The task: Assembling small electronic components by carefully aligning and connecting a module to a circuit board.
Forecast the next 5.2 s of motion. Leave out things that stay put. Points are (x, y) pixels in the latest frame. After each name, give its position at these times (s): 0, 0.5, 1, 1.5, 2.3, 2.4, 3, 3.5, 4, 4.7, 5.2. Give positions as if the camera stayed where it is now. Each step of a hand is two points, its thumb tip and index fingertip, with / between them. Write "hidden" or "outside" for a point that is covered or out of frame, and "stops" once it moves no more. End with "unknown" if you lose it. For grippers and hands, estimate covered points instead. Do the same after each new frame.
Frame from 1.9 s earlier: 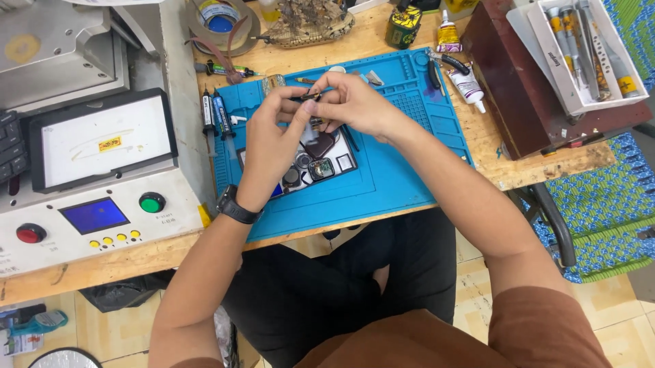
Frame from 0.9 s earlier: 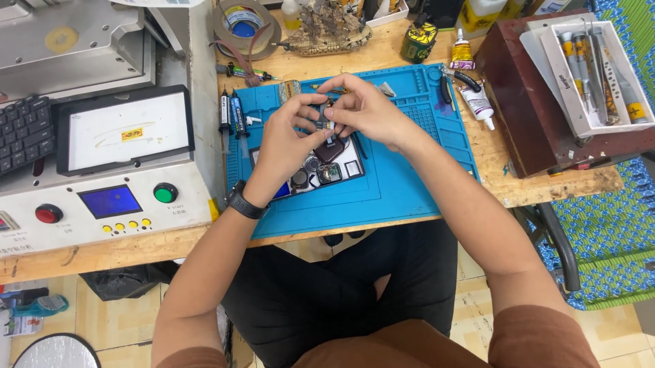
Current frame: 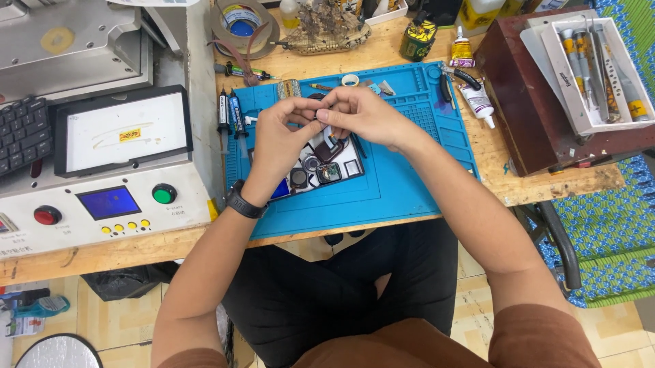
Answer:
left hand: (326, 113)/(320, 102) (326, 112)/(320, 103) (326, 114)/(319, 99) (326, 115)/(319, 99) (327, 116)/(320, 100) (326, 115)/(319, 100) (326, 114)/(321, 97) (323, 118)/(320, 100) (333, 121)/(323, 99) (325, 112)/(317, 99) (325, 112)/(316, 88)
right hand: (318, 115)/(315, 112) (320, 107)/(318, 118) (322, 104)/(321, 118) (322, 102)/(321, 117) (321, 102)/(321, 118) (321, 101)/(321, 117) (323, 101)/(322, 115) (319, 105)/(318, 116) (321, 106)/(318, 115) (325, 102)/(318, 111) (326, 95)/(320, 97)

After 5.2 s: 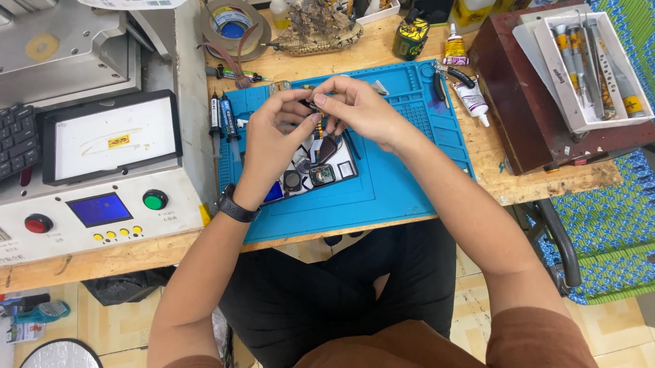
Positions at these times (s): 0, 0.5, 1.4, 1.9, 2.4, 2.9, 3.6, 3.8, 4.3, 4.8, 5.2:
small black and gold flex cable module: (318, 126) (312, 126) (318, 134) (323, 129) (311, 127) (321, 124) (328, 116) (325, 117) (332, 113) stops
left hand: (316, 114)/(307, 90) (305, 111)/(303, 98) (291, 95)/(300, 108) (295, 103)/(300, 107) (278, 98)/(289, 114) (277, 124)/(305, 80) (315, 128)/(314, 103) (308, 127)/(307, 111) (304, 123)/(298, 115) (298, 119)/(297, 117) (305, 123)/(306, 112)
right hand: (317, 97)/(311, 98) (330, 74)/(312, 99) (314, 133)/(308, 134) (312, 121)/(308, 126) (304, 131)/(312, 134) (316, 127)/(326, 138) (313, 120)/(314, 126) (315, 120)/(313, 126) (314, 115)/(314, 123) (313, 109)/(312, 116) (315, 115)/(311, 116)

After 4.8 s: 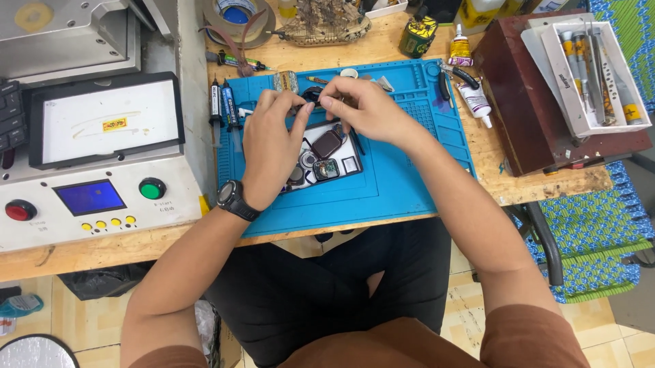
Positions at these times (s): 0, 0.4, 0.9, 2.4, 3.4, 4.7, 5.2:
left hand: (307, 107)/(305, 106) (314, 112)/(315, 101) (311, 107)/(310, 105) (312, 96)/(315, 107) (310, 95)/(304, 111) (301, 88)/(322, 94) (304, 88)/(312, 87)

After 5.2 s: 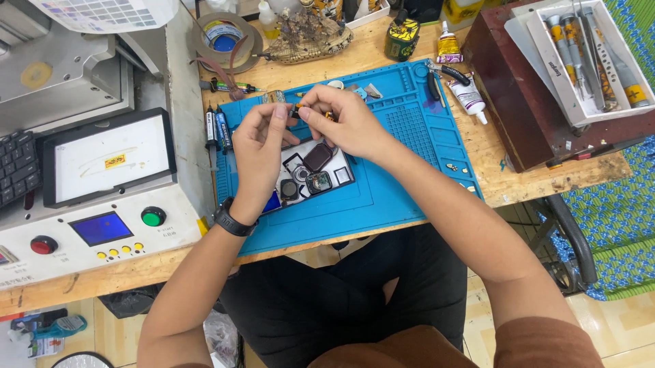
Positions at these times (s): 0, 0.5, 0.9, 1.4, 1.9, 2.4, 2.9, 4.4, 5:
left hand: (279, 107)/(290, 105) (290, 116)/(294, 110) (294, 118)/(294, 113) (290, 115)/(293, 112) (279, 108)/(290, 114) (274, 105)/(286, 108) (293, 113)/(294, 107) stops

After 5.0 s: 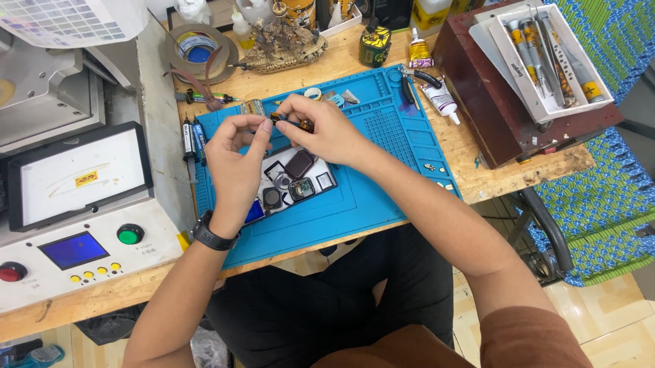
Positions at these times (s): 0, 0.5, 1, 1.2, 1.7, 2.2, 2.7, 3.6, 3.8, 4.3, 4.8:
left hand: (269, 123)/(266, 119) (267, 121)/(266, 114) (269, 123)/(267, 113) (262, 120)/(267, 117) (263, 119)/(265, 119) (267, 121)/(265, 117) (265, 120)/(262, 114) (261, 122)/(258, 111) (260, 121)/(255, 107) (265, 122)/(268, 112) (246, 117)/(238, 102)
right hand: (281, 124)/(275, 120) (282, 121)/(276, 120) (283, 119)/(275, 120) (282, 120)/(275, 123) (278, 128)/(271, 134) (280, 124)/(274, 129) (280, 126)/(273, 130) (282, 125)/(273, 120) stops

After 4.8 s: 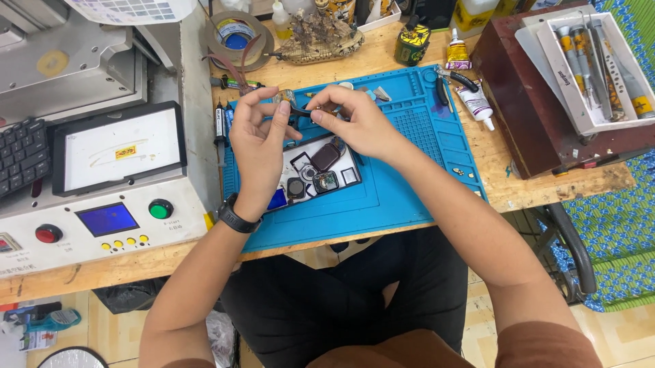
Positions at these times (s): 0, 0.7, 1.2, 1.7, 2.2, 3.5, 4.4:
small black and gold flex cable module: (330, 111) (318, 107) (310, 112) (310, 109) (306, 108) (317, 98) (317, 98)
left hand: (283, 104)/(276, 90) (303, 113)/(298, 91) (298, 111)/(293, 88) (288, 107)/(285, 90) (290, 109)/(269, 78) (306, 119)/(312, 119) (310, 121)/(312, 118)
right hand: (312, 113)/(307, 111) (314, 113)/(304, 111) (314, 111)/(301, 94) (321, 96)/(308, 99) (316, 107)/(308, 100) (317, 105)/(326, 108) (318, 105)/(326, 107)

